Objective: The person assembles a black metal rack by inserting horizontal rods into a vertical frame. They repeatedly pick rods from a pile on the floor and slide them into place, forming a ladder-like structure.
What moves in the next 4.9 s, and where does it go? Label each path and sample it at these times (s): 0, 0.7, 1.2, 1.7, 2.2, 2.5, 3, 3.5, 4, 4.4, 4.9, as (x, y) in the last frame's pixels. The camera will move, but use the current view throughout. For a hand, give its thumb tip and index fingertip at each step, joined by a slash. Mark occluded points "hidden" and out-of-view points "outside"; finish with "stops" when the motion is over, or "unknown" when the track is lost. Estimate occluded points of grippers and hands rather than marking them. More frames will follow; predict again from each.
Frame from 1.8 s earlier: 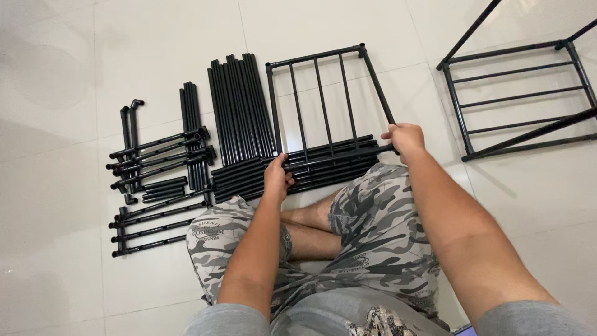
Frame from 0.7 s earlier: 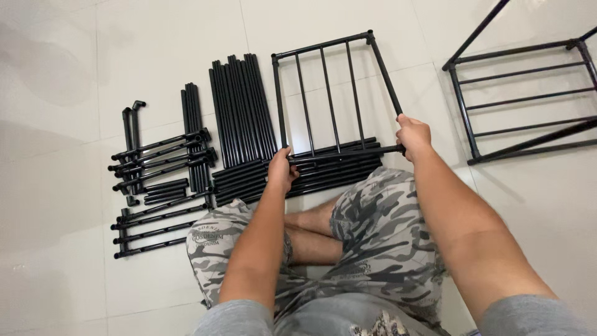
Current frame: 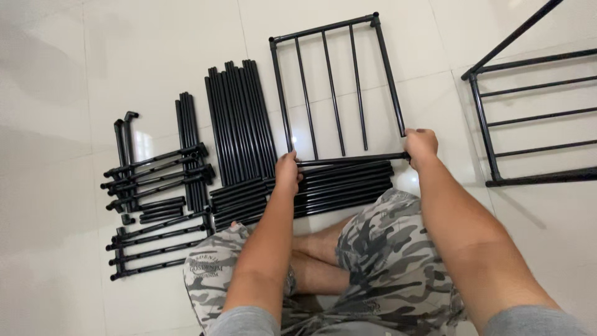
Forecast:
black crossbar with end connectors: (353, 160) (275, 197) (266, 193) (160, 224) (133, 253) (130, 250) (133, 253) (130, 252) (141, 261) stops
thick black tube: (390, 79) (367, 114) (367, 114) (367, 114) (367, 114) (367, 114) (367, 114) (367, 114) (367, 114) (394, 87) (405, 74)
left hand: (292, 150)/(298, 155) (264, 172)/(267, 170) (258, 178)/(261, 175) (164, 201)/(169, 195) (158, 237)/(158, 241) (159, 237)/(158, 242) (167, 241)/(158, 237) (179, 240)/(180, 231) (245, 179)/(238, 170) (286, 161)/(265, 149) (289, 143)/(286, 140)
right hand: (406, 130)/(414, 131) (326, 189)/(327, 178) (324, 203)/(327, 177) (248, 220)/(244, 208) (186, 241)/(186, 235) (192, 238)/(191, 231) (182, 224)/(172, 217) (276, 193)/(277, 184) (360, 147)/(366, 140) (408, 128)/(420, 126) (416, 107)/(410, 107)

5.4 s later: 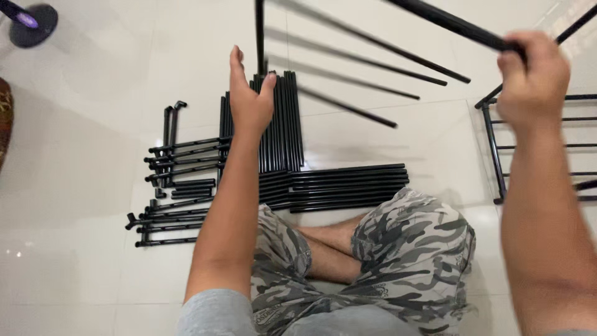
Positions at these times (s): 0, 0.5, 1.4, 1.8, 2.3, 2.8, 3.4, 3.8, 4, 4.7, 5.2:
black crossbar with end connectors: hidden (299, 154) (352, 183) (365, 182) (374, 189) (376, 188) (384, 202) (386, 203) (389, 204) stops
thick black tube: (260, 33) (245, 66) (287, 127) (305, 133) (315, 137) (321, 131) (335, 132) (338, 132) stops
thin black rod: (331, 101) (297, 75) (315, 132) (333, 134) (342, 137) (349, 135) (360, 139) (362, 140) (364, 139) stops
thin black rod: (340, 77) (338, 82) (342, 128) (358, 133) (367, 136) (373, 134) (381, 142) (384, 144) (388, 144) stops
thin black rod: (359, 58) (380, 90) (369, 123) (387, 131) (397, 136) (402, 134) (406, 142) (408, 144) (412, 144) stops
thick black tube: (448, 21) (412, 117) (389, 112) (409, 128) (415, 141) (424, 140) (423, 149) (420, 148) (424, 148) stops
left hand: (269, 77)/(236, 52) (288, 148)/(291, 148) (287, 167)/(291, 168) (306, 178)/(305, 170) (318, 178)/(322, 181) (322, 178)/(326, 177) (334, 182)/(332, 178) (335, 184)/(337, 182) (336, 185)/(338, 184) (337, 186)/(341, 190) (339, 185)/(343, 187)
right hand: (510, 60)/(506, 53) (445, 39)/(484, 14) (400, 153)/(400, 160) (420, 158)/(417, 165) (430, 175)/(433, 175) (430, 176)/(433, 176) (331, 166)/(329, 169) (331, 173)/(328, 179) (335, 175)/(334, 183) (331, 172)/(337, 179) (332, 170)/(332, 178)

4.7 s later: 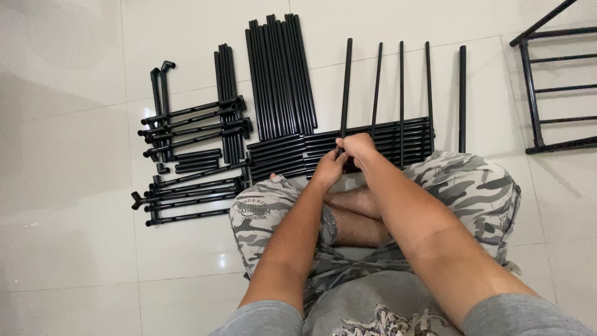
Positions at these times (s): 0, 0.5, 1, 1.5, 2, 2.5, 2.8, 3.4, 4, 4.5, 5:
black crossbar with end connectors: (398, 168) (400, 168) (401, 168) (399, 169) (397, 168) (397, 169) (397, 169) (398, 168) (397, 168) (363, 159) (405, 145)
thick black tube: (346, 93) (348, 94) (348, 96) (347, 96) (343, 98) (344, 98) (346, 98) (346, 100) (347, 100) (347, 49) (319, 61)
thin black rod: (376, 98) (377, 98) (378, 98) (376, 101) (373, 100) (374, 101) (376, 100) (375, 102) (374, 102) (359, 71) (369, 83)
thin black rod: (402, 101) (403, 101) (404, 101) (401, 103) (398, 102) (399, 103) (401, 103) (399, 104) (397, 105) (386, 95) (391, 82)
thin black rod: (430, 101) (431, 101) (432, 99) (429, 102) (427, 101) (426, 103) (428, 103) (427, 104) (422, 105) (412, 93) (414, 83)
thick black tube: (463, 105) (462, 106) (461, 103) (457, 105) (456, 105) (457, 107) (459, 108) (455, 108) (450, 109) (439, 97) (441, 86)
left hand: (346, 153)/(350, 157) (348, 152)/(351, 154) (349, 157)/(352, 159) (353, 155)/(353, 162) (347, 157)/(350, 163) (348, 155)/(349, 160) (348, 156)/(349, 158) (349, 156)/(348, 154) (353, 157)/(355, 158) (354, 159)/(348, 162) (358, 146)/(345, 148)
right hand: (338, 139)/(345, 146) (339, 137)/(339, 145) (340, 139)/(347, 148) (342, 138)/(346, 147) (337, 141)/(343, 148) (337, 141)/(345, 149) (339, 141)/(344, 150) (339, 140)/(345, 147) (340, 137)/(348, 148) (337, 88)/(343, 104) (322, 94)/(329, 106)

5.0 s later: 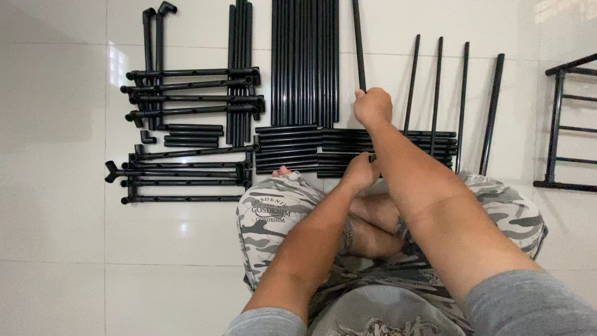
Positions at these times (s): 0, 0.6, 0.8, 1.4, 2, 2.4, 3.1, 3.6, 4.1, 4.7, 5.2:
black crossbar with end connectors: (434, 166) (430, 166) (430, 169) (400, 182) (412, 173) (406, 179) (409, 176) (403, 169) (388, 156) (413, 166) (406, 164)
thick black tube: (360, 51) (346, 62) stops
thin black rod: (411, 91) (414, 89) (411, 92) (410, 117) (423, 107) (418, 109) (437, 101) (381, 60) (361, 67) (364, 78) (364, 78)
thin black rod: (437, 96) (439, 94) (436, 97) (433, 120) (455, 113) (453, 116) (449, 111) (443, 98) (434, 91) (432, 86) (426, 93)
thin black rod: (462, 104) (466, 100) (463, 104) (461, 125) (481, 119) (479, 121) (478, 120) (470, 106) (460, 99) (457, 101) (463, 100)
thick black tube: (492, 115) (495, 110) (492, 114) (493, 135) (514, 131) (513, 133) (507, 129) (500, 114) (488, 106) (485, 112) (495, 110)
left hand: (385, 157)/(366, 154) (391, 157)/(383, 158) (384, 155)/(370, 155) (366, 168)/(360, 157) (389, 182)/(385, 167) (394, 181)/(387, 170) (393, 183)/(384, 176) (394, 172)/(388, 166) (391, 166)/(385, 160) (385, 163)/(381, 158) (384, 163)/(381, 157)
right hand: (358, 92)/(361, 107) (342, 109)/(355, 100) (347, 106)/(357, 100) (399, 153)/(398, 153) (384, 154)/(381, 161) (382, 151)/(381, 162) (402, 135)/(395, 145) (378, 106)/(382, 101) (355, 106)/(363, 99) (391, 109)/(397, 108) (402, 142)/(401, 149)

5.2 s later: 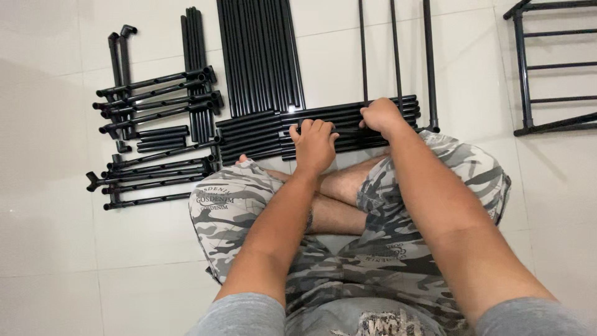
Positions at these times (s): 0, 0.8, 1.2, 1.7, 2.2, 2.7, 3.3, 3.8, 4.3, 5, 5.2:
black crossbar with end connectors: (358, 131) (340, 138) (339, 149) (349, 145) (344, 140) (342, 143) (315, 146) (315, 145) (320, 143) (326, 139) (321, 137)
thin black rod: (364, 56) (348, 63) (362, 62) (321, 51) (314, 50) (303, 61) stops
thin black rod: (396, 54) (386, 63) (384, 67) (385, 67) (387, 67) (370, 64) (349, 65) (356, 63) (329, 54) (317, 59) (313, 59)
thick black tube: (430, 56) (419, 66) (418, 72) (419, 69) (420, 70) (405, 62) (390, 63) (391, 64) (386, 65) stops
left hand: (337, 134)/(334, 129) (347, 134)/(356, 141) (351, 145)/(354, 146) (358, 141)/(363, 145) (362, 138)/(368, 149) (347, 140)/(349, 143) (347, 140)/(350, 139) (353, 142)/(357, 143) (356, 138)/(359, 139) (357, 129)/(365, 140) (355, 129)/(363, 137)
right hand: (362, 112)/(364, 119) (341, 117)/(347, 123) (343, 103)/(350, 110) (330, 91)/(337, 93) (315, 88)/(324, 84) (368, 95)/(379, 89) (345, 115)/(344, 121) (351, 102)/(352, 107) (333, 83)/(338, 85) (317, 83)/(327, 77) (314, 85)/(323, 81)

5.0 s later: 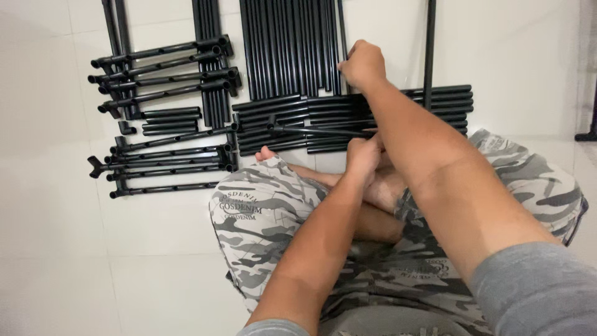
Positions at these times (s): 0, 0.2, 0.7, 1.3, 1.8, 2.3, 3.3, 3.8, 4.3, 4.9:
black crossbar with end connectors: (347, 133) (343, 131) (327, 135) (306, 141) (304, 142) (301, 140) (300, 139) (298, 146) (304, 132) (314, 128)
thin black rod: (343, 35) (340, 37) (352, 66) stops
thick black tube: (429, 54) (425, 53) (406, 60) (393, 65) (381, 64) (384, 62) (415, 70) (404, 69) (399, 67) (408, 27)
left hand: (385, 126)/(392, 137) (383, 126)/(389, 134) (365, 128)/(367, 129) (376, 136)/(375, 135) (374, 134)/(371, 137) (371, 132)/(369, 134) (392, 163)/(378, 149) (397, 158)/(378, 152) (406, 126)/(387, 118) (415, 141)/(388, 139)
right hand: (341, 65)/(353, 57) (337, 69)/(348, 63) (399, 106)/(410, 105) (388, 108)/(378, 121) (384, 104)/(377, 119) (386, 105)/(375, 115) (398, 118)/(383, 122) (392, 110)/(379, 127) (391, 80)/(383, 97) (405, 31)/(398, 40)

